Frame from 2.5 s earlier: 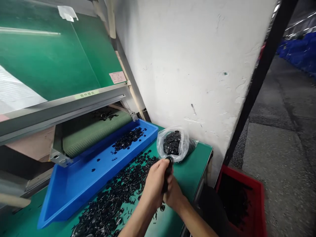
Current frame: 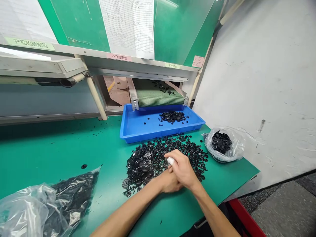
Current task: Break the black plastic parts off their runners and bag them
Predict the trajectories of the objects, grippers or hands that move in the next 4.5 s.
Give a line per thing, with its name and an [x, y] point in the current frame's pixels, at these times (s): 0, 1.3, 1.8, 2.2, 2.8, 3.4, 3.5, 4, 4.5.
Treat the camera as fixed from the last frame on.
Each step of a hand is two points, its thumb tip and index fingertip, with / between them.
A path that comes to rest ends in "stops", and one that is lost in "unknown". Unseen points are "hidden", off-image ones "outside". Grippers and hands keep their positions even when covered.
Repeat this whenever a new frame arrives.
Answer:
stack of black plastic discs: hidden [140, 187] [130, 188] [133, 187] [138, 186] [137, 186] [134, 187] [130, 184] [139, 185]
right hand: [173, 163]/[163, 158] [150, 179]/[142, 182] [151, 171]/[145, 172] [153, 169]/[144, 167] [145, 189]/[133, 187] [150, 180]/[142, 182] [157, 176]/[147, 175] [159, 171]/[148, 167] [147, 185]/[139, 183]

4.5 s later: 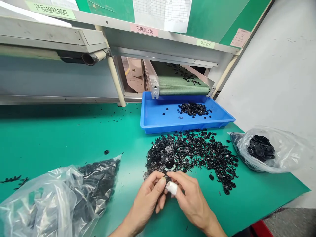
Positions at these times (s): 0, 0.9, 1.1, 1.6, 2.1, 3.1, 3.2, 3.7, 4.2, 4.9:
stack of black plastic discs: [164, 182] [157, 182] [155, 184] [161, 184] [167, 187] [165, 192] [165, 196] [165, 190] [151, 183] [169, 186]
left hand: [166, 178]/[167, 184] [157, 171]/[162, 170] [156, 170]/[160, 177] [167, 178]/[166, 183] [172, 178]/[170, 183] [172, 183]/[168, 195] [174, 187]/[168, 201] [167, 179]/[166, 193] [155, 169]/[158, 174] [172, 181]/[172, 187]
right hand: [174, 184]/[164, 179] [178, 165]/[170, 164] [180, 170]/[172, 173] [184, 185]/[173, 176] [173, 186]/[171, 183] [176, 198]/[166, 193] [177, 203]/[169, 201] [181, 183]/[172, 184] [181, 181]/[169, 178] [177, 179]/[171, 179]

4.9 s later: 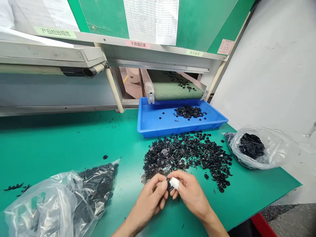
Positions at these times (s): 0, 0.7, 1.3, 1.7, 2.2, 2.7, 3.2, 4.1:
stack of black plastic discs: [164, 186] [165, 188] [166, 187] [162, 184] [150, 185] [158, 186] [160, 185] hidden
left hand: [167, 181]/[167, 187] [166, 181]/[162, 192] [167, 181]/[163, 197] [163, 178]/[161, 195] [149, 171]/[158, 179] [157, 172]/[161, 181] [162, 178]/[162, 189] [167, 185]/[164, 202]
right hand: [172, 179]/[167, 180] [171, 191]/[162, 180] [174, 190]/[162, 183] [171, 181]/[160, 176] [164, 162]/[157, 163] [167, 176]/[160, 174] [167, 184]/[164, 180] [168, 192]/[170, 198]

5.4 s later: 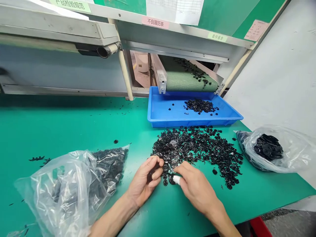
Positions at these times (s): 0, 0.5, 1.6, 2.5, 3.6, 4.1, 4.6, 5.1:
stack of black plastic discs: [152, 174] [155, 177] [166, 182] [165, 170] [167, 178] [173, 177] [172, 178] [166, 173]
left hand: [160, 158]/[160, 160] [159, 159]/[159, 171] [175, 177]/[174, 182] [168, 166]/[168, 165] [172, 166]/[169, 172] [174, 168]/[170, 177] [173, 169]/[172, 184] [175, 168]/[174, 172]
right hand: [181, 174]/[172, 174] [189, 171]/[182, 168] [175, 174]/[172, 173] [181, 166]/[175, 167] [180, 177]/[171, 173] [181, 180]/[171, 173] [182, 174]/[170, 170] [181, 166]/[173, 163]

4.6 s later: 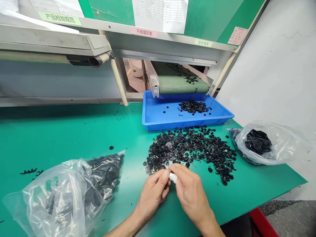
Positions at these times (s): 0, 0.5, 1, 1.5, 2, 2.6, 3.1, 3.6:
stack of black plastic discs: [167, 180] [162, 176] [146, 182] [155, 182] [161, 183] [160, 179] [154, 183] [151, 183]
left hand: [168, 171]/[168, 186] [170, 170]/[170, 174] [149, 159]/[152, 168] [159, 162]/[163, 173] [166, 169]/[163, 180] [163, 167]/[161, 180] [158, 165]/[159, 177] [157, 169]/[152, 178]
right hand: [177, 175]/[165, 172] [176, 168]/[168, 165] [168, 151]/[161, 152] [176, 168]/[165, 169] [175, 176]/[164, 165] [170, 172]/[161, 169] [171, 146]/[168, 146] [182, 141]/[180, 139]

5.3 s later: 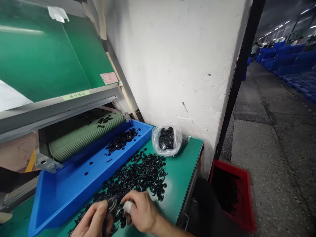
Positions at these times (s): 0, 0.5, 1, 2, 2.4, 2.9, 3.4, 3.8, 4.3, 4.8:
right hand: [128, 212]/[117, 208] [130, 224]/[121, 220] unknown

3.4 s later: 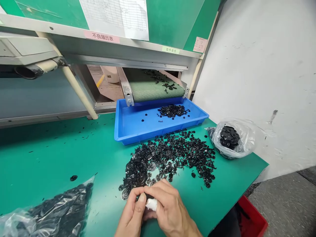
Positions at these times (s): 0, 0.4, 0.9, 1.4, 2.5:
round black plastic disc: [148, 199] [143, 189] [142, 192] [141, 196] [155, 176]
left hand: [148, 194]/[149, 195] [143, 186]/[147, 182] unknown
right hand: [153, 198]/[139, 194] [162, 165]/[152, 161] [173, 151]/[169, 151] [170, 151]/[162, 147] [163, 168]/[155, 167]

